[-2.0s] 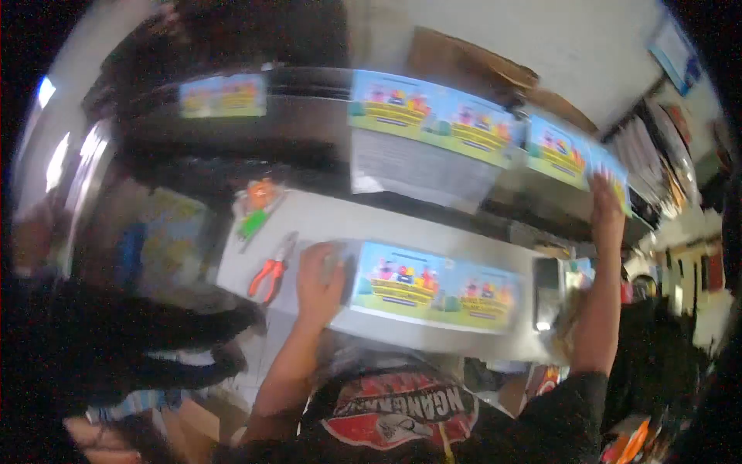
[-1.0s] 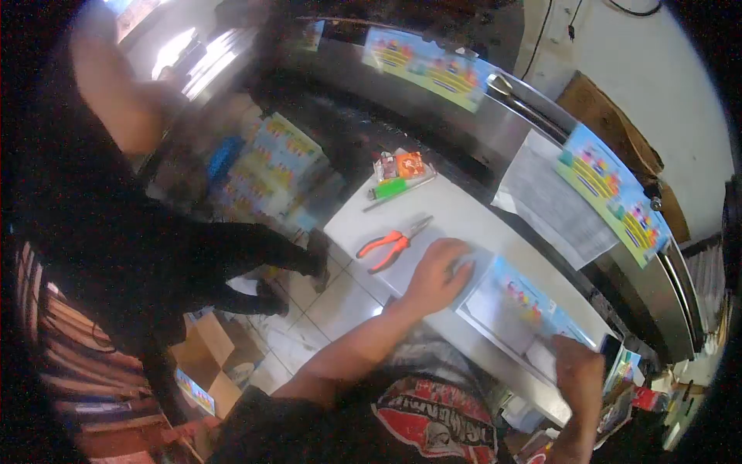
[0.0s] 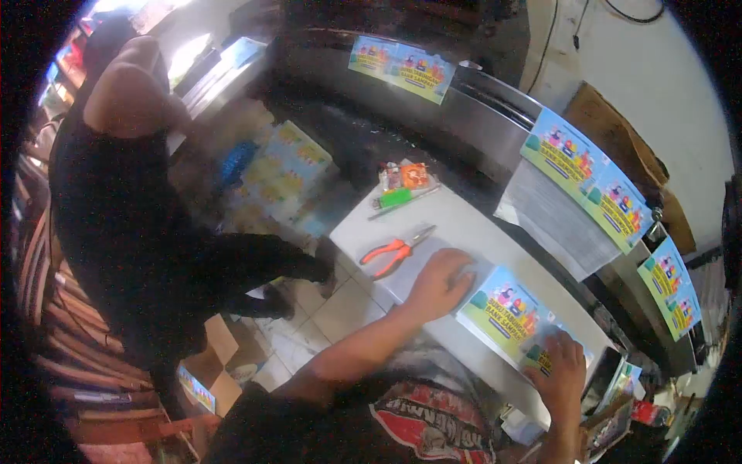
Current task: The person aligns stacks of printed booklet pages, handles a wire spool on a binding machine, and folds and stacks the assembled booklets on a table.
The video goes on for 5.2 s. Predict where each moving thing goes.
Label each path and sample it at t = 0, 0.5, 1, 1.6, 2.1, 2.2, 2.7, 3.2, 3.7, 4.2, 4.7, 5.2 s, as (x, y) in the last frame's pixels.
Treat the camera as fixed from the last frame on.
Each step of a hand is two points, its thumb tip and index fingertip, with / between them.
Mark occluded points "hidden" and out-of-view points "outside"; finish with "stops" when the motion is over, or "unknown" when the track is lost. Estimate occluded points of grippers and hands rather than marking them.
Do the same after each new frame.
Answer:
blue and green printed booklet: (524, 325) (523, 326) hidden (592, 180) stops
blue and green printed booklet: hidden hidden (527, 330) (527, 330) (527, 330) (527, 330) (527, 327) (684, 268) (423, 73) stops
blue and green printed booklet: hidden hidden hidden hidden hidden hidden hidden (530, 333) (530, 333) (558, 322) (674, 286) (594, 180)

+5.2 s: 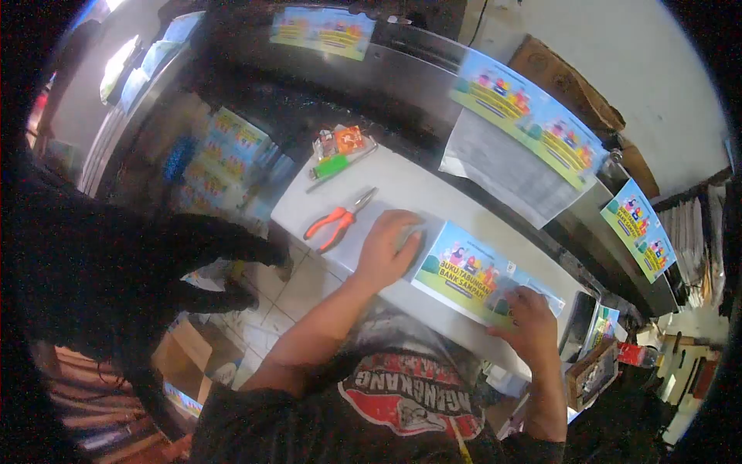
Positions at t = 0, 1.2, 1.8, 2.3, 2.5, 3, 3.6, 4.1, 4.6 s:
blue and green printed booklet: (489, 282) (699, 302) (555, 288) (570, 274) (524, 221) hidden hidden hidden hidden
folded white inner pages: hidden (674, 326) (479, 328) (482, 313) (480, 302) (481, 294) (454, 311) stops
left hand: (417, 236)/(418, 222) (527, 242)/(537, 243) (458, 351)/(482, 339) (455, 337)/(479, 326) (447, 328)/(470, 320) (453, 323)/(474, 312) (306, 297)/(293, 284) (287, 322)/(283, 314) (374, 311)/(371, 300)
right hand: (492, 333)/(512, 294) (691, 367)/(698, 364) (547, 309)/(547, 285) (602, 281)/(616, 244) (541, 250)/(542, 236) (536, 236)/(542, 217) (535, 232)/(533, 221) (470, 238)/(480, 237) (495, 250)/(503, 258)

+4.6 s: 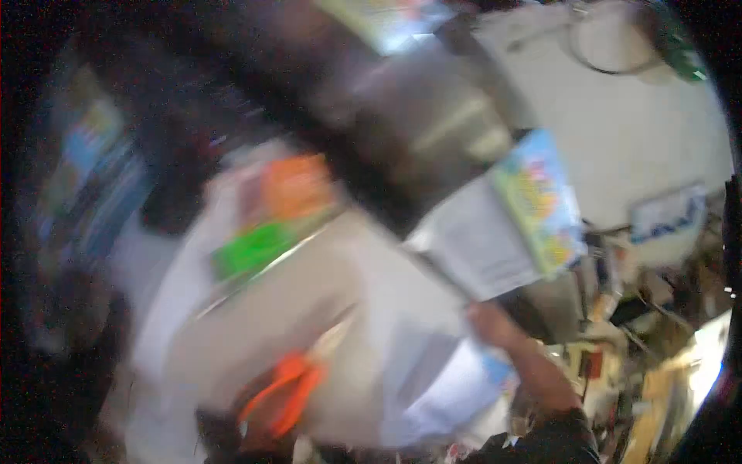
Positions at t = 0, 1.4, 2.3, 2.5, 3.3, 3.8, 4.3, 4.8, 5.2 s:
blue and green printed booklet: hidden hidden hidden hidden (546, 451) (532, 418) (532, 410) (532, 402) (510, 411)
left hand: (293, 376)/(282, 362) (280, 428)/(277, 423) unknown
right hand: (468, 312)/(468, 316) (475, 309)/(468, 309) (468, 320)/(461, 296) (484, 315)/(475, 290) outside/(562, 435) outside/(544, 410) (538, 458)/(543, 408) (558, 407)/(561, 392) outside/(506, 437)

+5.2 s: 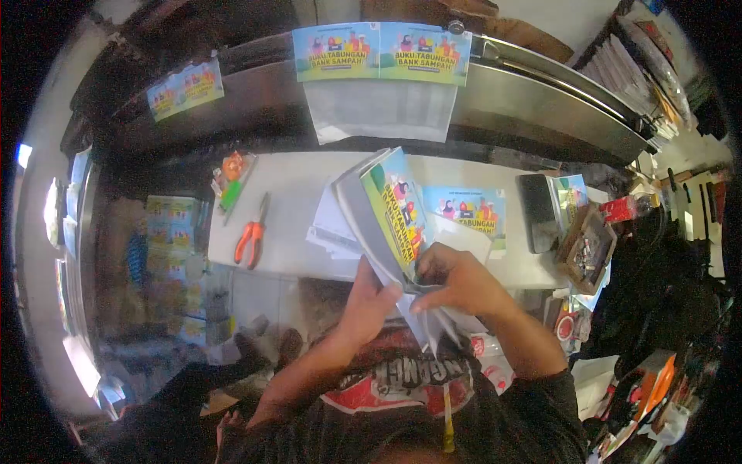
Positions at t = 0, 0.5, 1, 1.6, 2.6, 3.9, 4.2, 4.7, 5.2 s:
blue and green printed booklet: (397, 238) (401, 227) (531, 139) (464, 158) (407, 220) (415, 214) (419, 211) (416, 222) (391, 235)
folded white inner pages: (342, 230) (342, 230) (403, 243) (324, 273) (397, 266) (407, 256) (287, 197) (225, 253) (358, 270)
left hand: (398, 276)/(385, 241) (386, 268)/(399, 258) (375, 200)/(356, 150) (285, 237)/(293, 225) (392, 305)/(392, 287) (370, 283)/(381, 269) (272, 276)/(269, 264) (233, 288)/(228, 271) (389, 274)/(384, 264)
right hand: (412, 310)/(423, 275) (411, 303)/(431, 249) (608, 165)/(613, 144) (572, 173)/(559, 142) (431, 244)/(414, 226) (442, 192)/(436, 184) (442, 185)/(438, 177) (440, 187)/(439, 180) (418, 254)/(416, 239)

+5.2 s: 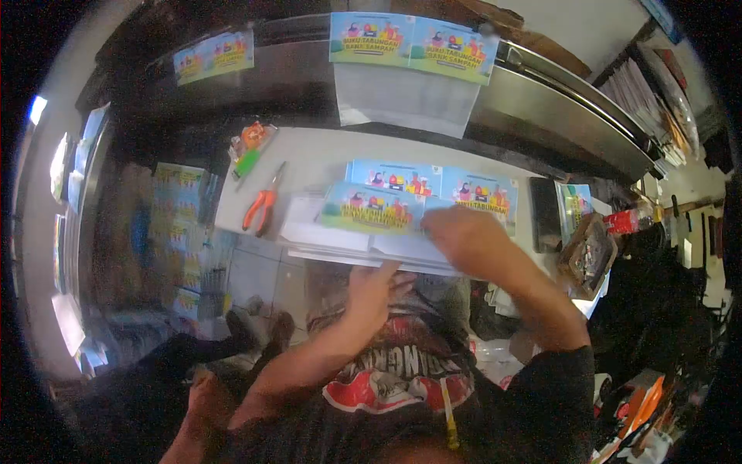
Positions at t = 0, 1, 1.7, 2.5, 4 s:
blue and green printed booklet: (406, 218) (586, 112) (594, 121) (398, 54) (398, 54)
blue and green printed booklet: (435, 189) (435, 189) (435, 189) (435, 189) (397, 196)
left hand: (398, 258)/(393, 249) (525, 104)/(510, 85) (597, 118)/(580, 80) (310, 143)/(308, 138) (344, 132)/(342, 124)
right hand: (430, 240)/(429, 226) (616, 146)/(611, 126) (679, 266)/(686, 255) (431, 250)/(433, 216) (456, 244)/(440, 207)

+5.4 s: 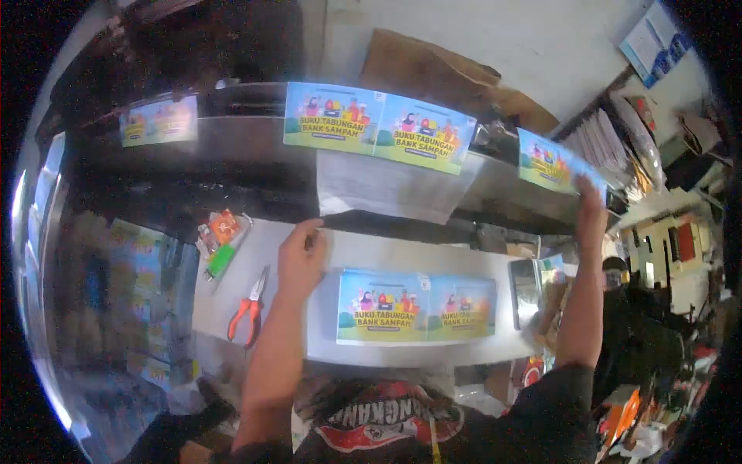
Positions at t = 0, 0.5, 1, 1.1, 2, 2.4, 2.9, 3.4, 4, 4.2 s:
blue and green printed booklet: (379, 125) (379, 125) (379, 125) (379, 125) (168, 129) (164, 182) (308, 270) (414, 271) (448, 308) (449, 311)
blue and green printed booklet: (561, 168) (440, 139) stops
left hand: (323, 235)/(319, 223) (325, 232)/(320, 218) (193, 148)/(202, 152) (192, 144)/(204, 144) (137, 132)/(142, 129) (129, 217)/(133, 207) (331, 348)/(314, 290) (443, 347)/(397, 282) (404, 362)/(403, 328) (402, 364)/(402, 329)
right hand: (586, 201)/(581, 177) (478, 283)/(479, 270) (469, 302)/(477, 280) (468, 301)/(477, 285) (464, 300)/(469, 283) (465, 299)/(470, 281) (405, 357)/(432, 306) (535, 314)/(535, 295) (554, 318)/(556, 302) (556, 324)/(559, 308)

